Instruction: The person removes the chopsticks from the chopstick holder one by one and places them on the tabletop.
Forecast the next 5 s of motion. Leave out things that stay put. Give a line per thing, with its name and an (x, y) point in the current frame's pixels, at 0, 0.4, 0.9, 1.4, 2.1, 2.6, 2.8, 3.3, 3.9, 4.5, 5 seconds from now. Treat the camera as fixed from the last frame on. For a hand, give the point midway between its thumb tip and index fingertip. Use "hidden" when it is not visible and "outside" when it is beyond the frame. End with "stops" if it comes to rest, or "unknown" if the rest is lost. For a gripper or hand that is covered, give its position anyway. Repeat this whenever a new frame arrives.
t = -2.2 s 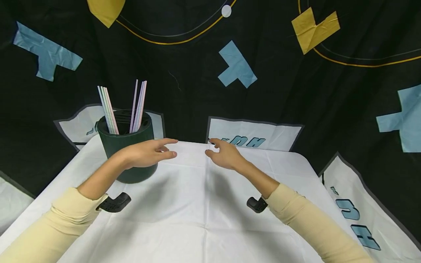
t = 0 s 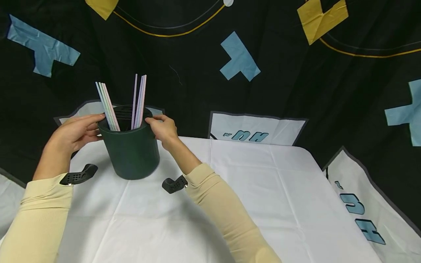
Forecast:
dark green chopstick holder: (130, 145) (134, 146) (156, 151) (187, 156) (201, 159) stops
pink chopstick: (143, 102) (143, 102) (143, 102) (143, 102) (143, 102) (143, 102) (143, 102) (143, 102) (225, 122) (232, 112) (245, 106)
left hand: (106, 117) (110, 119) (135, 122) (168, 129) (183, 131) stops
right hand: (149, 118) (154, 118) (178, 123) (209, 130) (226, 134) (226, 136) (226, 136) (229, 124) (224, 128) (232, 114) (251, 98)

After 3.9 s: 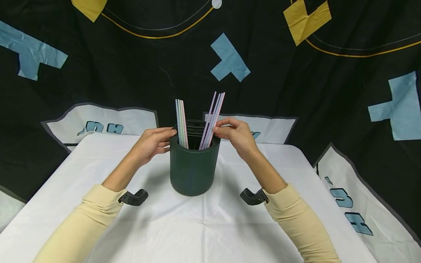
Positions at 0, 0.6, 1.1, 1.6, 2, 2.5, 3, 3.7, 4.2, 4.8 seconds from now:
pink chopstick: (216, 121) (222, 112) (235, 105) (256, 119) (262, 145) (270, 163) (278, 175) (277, 179) stops
right hand: (216, 128) (223, 114) (241, 98) (260, 109) (265, 135) (271, 155) (276, 166) (276, 170) stops

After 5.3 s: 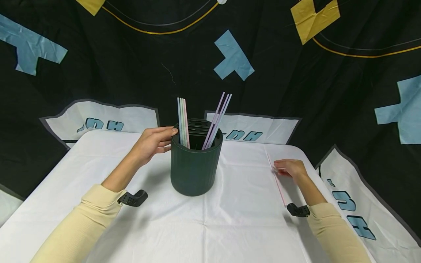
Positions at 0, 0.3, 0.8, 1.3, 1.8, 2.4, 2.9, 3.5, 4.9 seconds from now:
light blue chopstick: (220, 121) (220, 121) (220, 121) (220, 121) (220, 121) (228, 114) (250, 105) (268, 129) (273, 178)
right hand: (276, 163) (269, 147) (241, 131) (224, 125) (219, 130) (229, 116) (257, 98) (272, 119) (273, 168)

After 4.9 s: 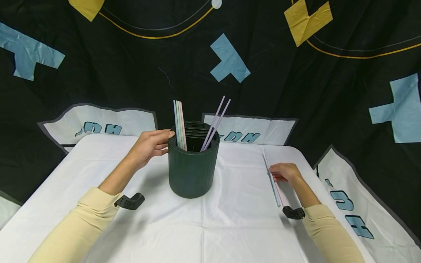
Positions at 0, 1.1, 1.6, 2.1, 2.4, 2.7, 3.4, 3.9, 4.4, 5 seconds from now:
purple chopstick: (217, 125) (217, 125) (217, 125) (217, 125) (217, 125) (217, 125) (223, 120) (236, 114) (251, 118) (260, 141)
right hand: (271, 169) (272, 171) (257, 144) (228, 128) (220, 130) (216, 133) (223, 122) (242, 108) (255, 109) (262, 132)

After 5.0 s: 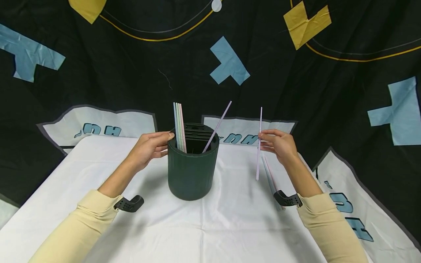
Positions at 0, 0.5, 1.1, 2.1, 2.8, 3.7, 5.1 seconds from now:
purple chopstick: (259, 143) (262, 160) (266, 177) (266, 182) stops
purple chopstick: (217, 127) (217, 127) (217, 127) (217, 127) (217, 127) (216, 127) (264, 109)
right hand: (261, 134) (264, 151) (264, 166) (268, 170) (252, 143) (217, 131) (271, 99)

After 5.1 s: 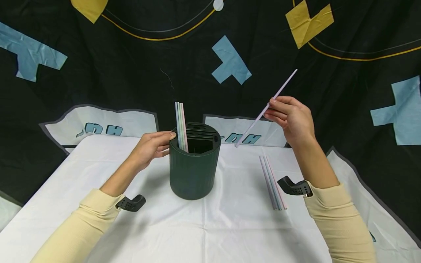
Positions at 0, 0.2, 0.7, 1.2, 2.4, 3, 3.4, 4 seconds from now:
purple chopstick: (266, 108) (271, 116) (270, 142) (266, 169) (263, 182) stops
right hand: (273, 98) (277, 106) (274, 131) (266, 155) (262, 170) (263, 157) (245, 135) (204, 126)

